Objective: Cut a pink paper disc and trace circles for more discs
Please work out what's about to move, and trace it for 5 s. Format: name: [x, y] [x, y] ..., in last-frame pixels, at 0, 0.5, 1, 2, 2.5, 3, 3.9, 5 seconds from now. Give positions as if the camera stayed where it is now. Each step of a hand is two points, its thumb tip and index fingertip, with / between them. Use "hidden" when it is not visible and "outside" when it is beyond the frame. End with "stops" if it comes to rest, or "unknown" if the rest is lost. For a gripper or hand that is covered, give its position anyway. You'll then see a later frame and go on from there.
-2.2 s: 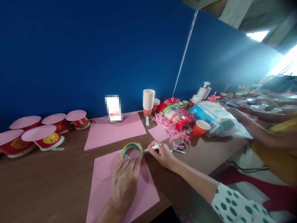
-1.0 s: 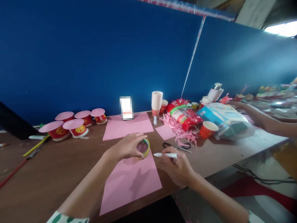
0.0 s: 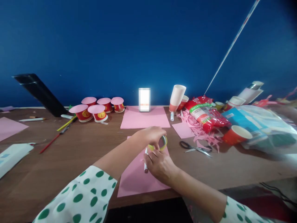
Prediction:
yellow-green tape roll: [160, 142] [160, 142] [159, 142] [158, 143] [158, 143] [158, 143] [160, 130] [191, 125]
white pen: [146, 160] [147, 159] [148, 159] [174, 156] [176, 151] [177, 150] [204, 137] [202, 125]
left hand: [158, 151]/[165, 139] [157, 150]/[166, 139] [158, 150]/[165, 139] [160, 151]/[167, 137] [158, 149]/[167, 138] [158, 149]/[167, 137] [166, 136]/[169, 123] [165, 134]/[157, 118]
right hand: [143, 163]/[145, 155] [143, 161]/[148, 156] [144, 163]/[149, 159] [172, 158]/[169, 154] [173, 152]/[171, 150] [175, 150]/[172, 150] [195, 144]/[193, 142] [198, 132]/[195, 128]

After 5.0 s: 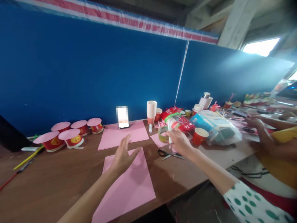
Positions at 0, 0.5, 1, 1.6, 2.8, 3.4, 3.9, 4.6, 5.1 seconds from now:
yellow-green tape roll: [164, 134] [167, 126] [165, 126] stops
white pen: [170, 133] [168, 125] [168, 126] [175, 151] [162, 133] [117, 137] [115, 142] [115, 141] [117, 141]
left hand: [139, 148]/[131, 134] [115, 147]/[109, 140] [114, 148]/[110, 142] [115, 149]/[113, 143] [115, 149]/[113, 143] [118, 151]/[119, 149] [117, 149]/[117, 149] stops
right hand: [168, 140]/[165, 136] [170, 131]/[166, 131] [170, 134]/[165, 130] [174, 157]/[170, 155] [165, 139]/[159, 137] [121, 150]/[108, 140] [150, 128]/[150, 129] [151, 125]/[152, 125] [141, 137]/[142, 139]

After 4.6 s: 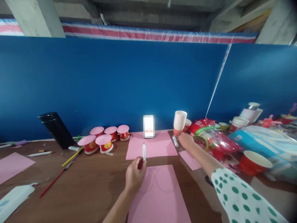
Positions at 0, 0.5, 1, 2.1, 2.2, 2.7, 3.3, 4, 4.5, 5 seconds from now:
white pen: [144, 152] [145, 152] [148, 154] [154, 159] [154, 159] [154, 162] [154, 160] [166, 147] [182, 143] [180, 140]
small translucent pen cap: hidden [172, 155] [170, 154] [167, 156] [167, 156] [166, 160] [166, 158] hidden hidden hidden
left hand: [145, 162]/[145, 162] [144, 163]/[145, 161] [143, 162]/[144, 158] [147, 164]/[149, 160] [147, 164]/[150, 160] [148, 165]/[150, 162] [148, 164]/[150, 160] [146, 164]/[144, 153] [140, 161]/[140, 155] [141, 161]/[140, 157]
right hand: [179, 138]/[180, 137] [172, 153]/[173, 154] [171, 154]/[170, 153] [170, 155]/[167, 154] [170, 156]/[167, 155] [168, 160]/[164, 159] [167, 159]/[165, 156] [178, 148]/[175, 147] [185, 147]/[185, 140] [169, 174]/[170, 169]

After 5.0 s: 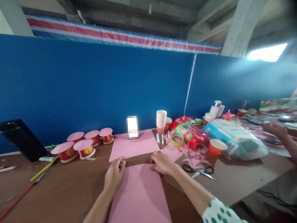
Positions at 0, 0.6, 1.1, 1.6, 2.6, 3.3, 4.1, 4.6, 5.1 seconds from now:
pink paper sheet with traced circles: [140, 194] [170, 166] [181, 153] stops
red paper cup with gold emblem: hidden hidden hidden [161, 113] [161, 112] [136, 154] [132, 161] stops
left hand: [124, 162]/[124, 157] [124, 162]/[125, 158] [126, 162]/[126, 160] [126, 162]/[126, 159] [126, 162]/[127, 159] [134, 168]/[125, 152] [133, 166]/[129, 155] stops
right hand: [152, 169]/[152, 164] [181, 142]/[177, 143] [183, 128]/[179, 130] [163, 116]/[161, 116] [162, 115]/[164, 113] [144, 156]/[144, 159] [160, 162]/[157, 159] [160, 140]/[160, 141] [164, 135]/[164, 133]

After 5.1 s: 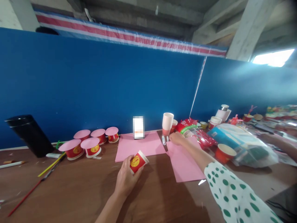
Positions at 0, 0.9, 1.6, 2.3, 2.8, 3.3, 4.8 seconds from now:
white pen: [168, 139] hidden [159, 146] [160, 150] [164, 147] [167, 145] [164, 155]
red paper cup with gold emblem: [138, 162] [138, 161] [142, 165] [146, 169] [150, 172] [148, 170] [148, 170]
left hand: [140, 166]/[134, 156] [139, 165]/[134, 155] [142, 170]/[138, 161] [147, 172]/[145, 159] [154, 157]/[152, 154] [163, 153]/[163, 158] [184, 184]/[188, 191]

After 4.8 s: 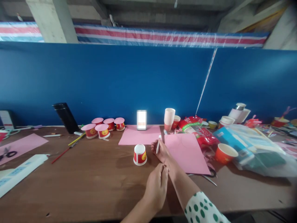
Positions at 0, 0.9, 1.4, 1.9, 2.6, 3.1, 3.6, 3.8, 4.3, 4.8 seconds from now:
white pen: [158, 145] [158, 145] [159, 145] [158, 144] [155, 135] [157, 136] [156, 135] [155, 135] [154, 135] [149, 148]
red paper cup with gold emblem: [140, 155] [140, 155] [140, 155] [140, 155] [136, 153] [136, 153] [136, 152] [136, 152] [134, 150] [132, 146]
left hand: [165, 167]/[169, 174] [159, 131]/[158, 133] [159, 121]/[157, 126] [136, 139]/[138, 136] [140, 156]/[138, 146] [140, 156]/[137, 145] [139, 155]/[137, 145] [139, 155]/[137, 145] [137, 151]/[134, 143] [130, 145]/[132, 141]

